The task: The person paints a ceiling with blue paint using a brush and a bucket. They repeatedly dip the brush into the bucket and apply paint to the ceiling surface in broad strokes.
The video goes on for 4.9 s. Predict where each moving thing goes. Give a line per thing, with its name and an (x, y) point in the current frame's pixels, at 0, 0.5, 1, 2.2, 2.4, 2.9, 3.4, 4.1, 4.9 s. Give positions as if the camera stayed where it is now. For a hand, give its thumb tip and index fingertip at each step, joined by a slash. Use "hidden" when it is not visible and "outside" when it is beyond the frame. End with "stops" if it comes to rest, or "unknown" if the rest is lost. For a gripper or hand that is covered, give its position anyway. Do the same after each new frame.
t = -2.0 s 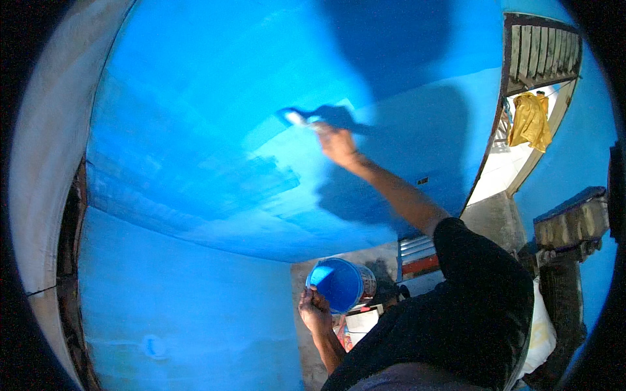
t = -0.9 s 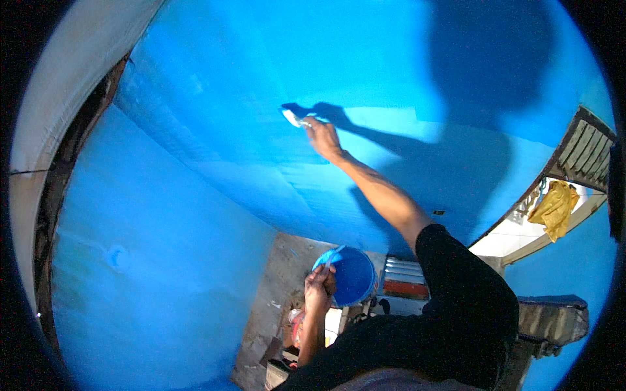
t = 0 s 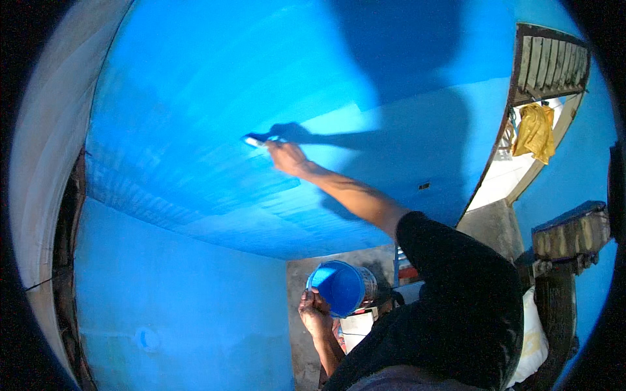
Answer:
blue paint bucket: (341, 288) (343, 288) (345, 278) (361, 267) (361, 266) (365, 268) (364, 266) (355, 264) (331, 297)
paintbrush: (262, 144) (444, 122) (373, 258) (369, 240) (375, 247) (365, 247) (373, 260) (378, 244) (291, 149)
left hand: (309, 291)/(313, 292) (316, 285)/(323, 286) (326, 263)/(335, 266) (347, 254)/(354, 258) (343, 250)/(349, 253) (344, 257)/(351, 259) (343, 253)/(349, 255) (326, 257)/(332, 257) (307, 299)/(312, 300)
right hand: (274, 149)/(272, 145) (456, 136)/(457, 127) (389, 250)/(384, 244) (385, 248)/(380, 239) (386, 248)/(385, 242) (377, 251)/(375, 245) (381, 255)/(384, 253) (398, 245)/(390, 237) (304, 157)/(299, 150)

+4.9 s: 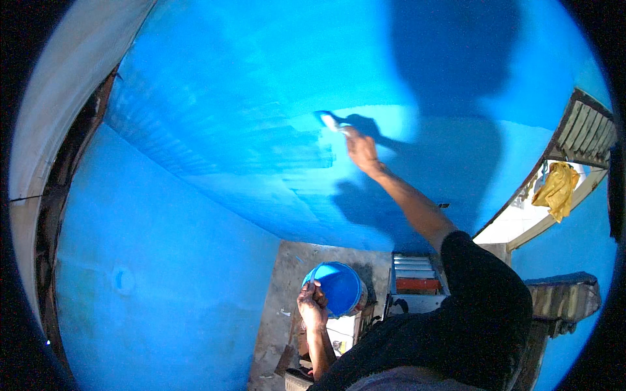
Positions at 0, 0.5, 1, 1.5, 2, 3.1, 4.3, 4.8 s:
blue paint bucket: (336, 289) (344, 284) (347, 289) (346, 293) (345, 288) (347, 289) (397, 275) (400, 261)
paintbrush: (337, 127) (316, 133) (439, 138) (315, 134) (461, 136) (483, 148) (399, 269) (410, 237)
left hand: (311, 285)/(316, 287) (316, 282)/(320, 284) (318, 283)/(322, 285) (312, 289)/(316, 293) (314, 287)/(319, 290) (317, 281)/(322, 286) (393, 250)/(398, 256) (388, 244)/(393, 249)
right hand: (347, 139)/(345, 130) (333, 147)/(330, 138) (430, 158)/(440, 145) (322, 149)/(325, 132) (459, 153)/(462, 145) (485, 164)/(488, 156) (410, 268)/(407, 262) (422, 249)/(421, 239)

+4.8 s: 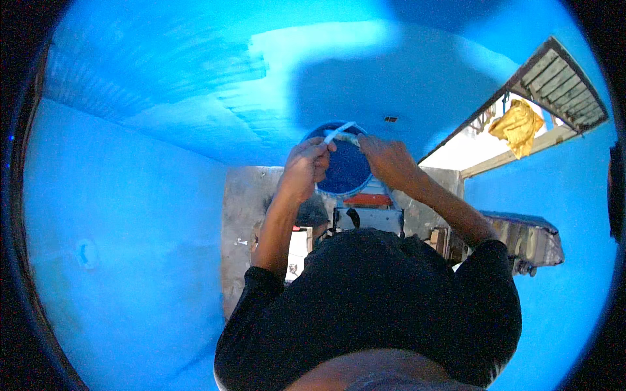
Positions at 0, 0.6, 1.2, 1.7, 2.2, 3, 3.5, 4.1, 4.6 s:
blue paint bucket: (340, 162) (331, 163) (334, 168) (330, 171) (324, 165) (285, 186) (276, 204) (285, 200) (288, 201)
paintbrush: (352, 140) (334, 163) (333, 171) (339, 146) (330, 169) (278, 67) (294, 42) (275, 47) (390, 59)
left hand: (324, 143)/(330, 149) (314, 137)/(321, 143) (315, 142)/(321, 148) (311, 152)/(317, 156) (307, 143)/(315, 147) (269, 185)/(274, 186) (248, 202)/(253, 205) (253, 200)/(257, 200) (256, 203)/(261, 204)
right hand: (366, 153)/(364, 142) (346, 159)/(345, 156) (346, 169)/(348, 164) (352, 162)/(343, 151) (342, 167)/(340, 162) (292, 75)/(288, 67) (309, 53)/(306, 45) (286, 63)/(285, 53) (374, 77)/(387, 67)

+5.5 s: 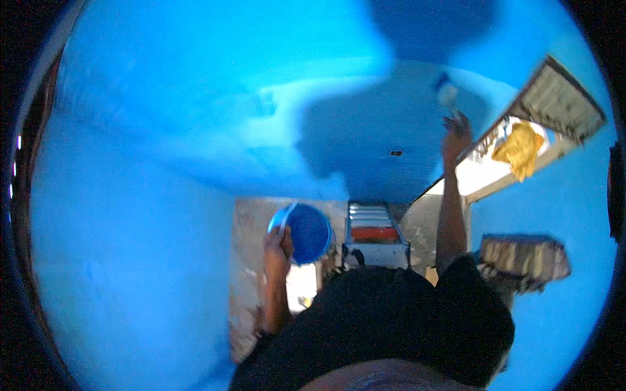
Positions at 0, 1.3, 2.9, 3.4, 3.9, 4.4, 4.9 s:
blue paint bucket: (303, 233) (359, 225) (350, 212) (353, 204) (337, 205) (324, 211) (323, 215)
paintbrush: (451, 102) (349, 221) (372, 200) (365, 184) (491, 138) (515, 108) (453, 97)
left hand: (279, 228)/(286, 231) (341, 197)/(346, 202) (341, 187)/(348, 193) (334, 182)/(340, 186) (305, 187)/(308, 191) (287, 193)/(292, 196) (285, 199)/(289, 203)
right hand: (449, 119)/(453, 111) (356, 219)/(356, 213) (385, 211)/(383, 199) (377, 199)/(377, 188) (494, 157)/(493, 152) (514, 117)/(515, 119) (459, 113)/(460, 106)

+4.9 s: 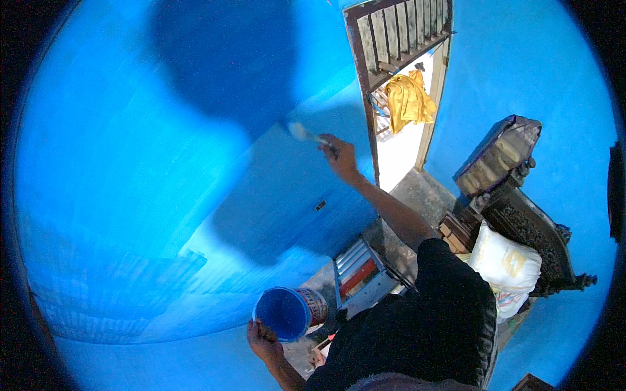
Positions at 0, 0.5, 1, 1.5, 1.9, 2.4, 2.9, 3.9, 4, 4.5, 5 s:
blue paint bucket: (289, 313) (290, 315) (294, 320) (292, 320) (290, 329) (279, 330) (288, 322) (291, 295) (292, 297) (290, 296) (295, 293)
paintbrush: (309, 136) (368, 86) (244, 194) (318, 126) (220, 229) (300, 280) (299, 273) (297, 263) (301, 267) (293, 276) (304, 287)
left hand: (252, 323)/(257, 324) (256, 327)/(260, 328) (261, 332)/(265, 330) (262, 332)/(267, 332) (259, 339)/(263, 339) (261, 325)/(269, 325) (272, 306)/(281, 306) (274, 293)/(281, 294) (267, 290)/(275, 291) (266, 290)/(274, 290) (269, 284)/(277, 283)
right hand: (324, 144)/(321, 137) (375, 92)/(378, 89) (262, 203)/(259, 195) (321, 145)/(321, 136) (235, 234)/(231, 224) (311, 265)/(301, 261) (304, 297)/(296, 293) (321, 267)/(317, 262) (320, 268)/(320, 262) (305, 277)/(305, 269) (310, 279)/(313, 272)

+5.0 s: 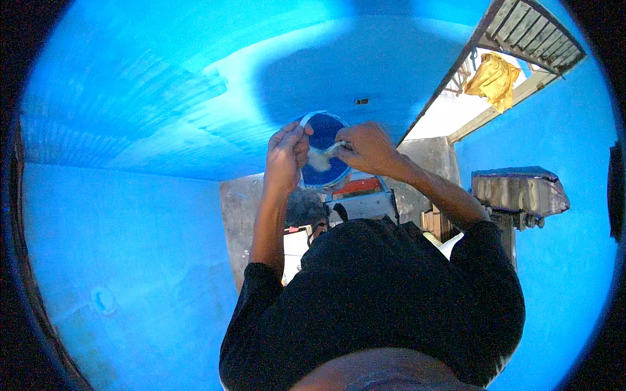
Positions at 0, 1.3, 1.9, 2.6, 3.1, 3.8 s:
blue paint bucket: (322, 152) (331, 163) (334, 157) (309, 156) (310, 163) (308, 166)
paintbrush: (329, 153) (324, 134) (341, 134) (477, 55) (475, 45) (463, 49)
left hand: (300, 127)/(310, 131) (307, 144)/(314, 145) (311, 137)/(318, 140) (274, 144)/(278, 147) (270, 151)/(274, 154) (270, 159)/(273, 160)
right hand: (341, 149)/(346, 144) (340, 152)/(342, 146) (352, 143)/(351, 134) (476, 65)/(479, 64) (474, 54)/(476, 53) (464, 59)/(464, 54)

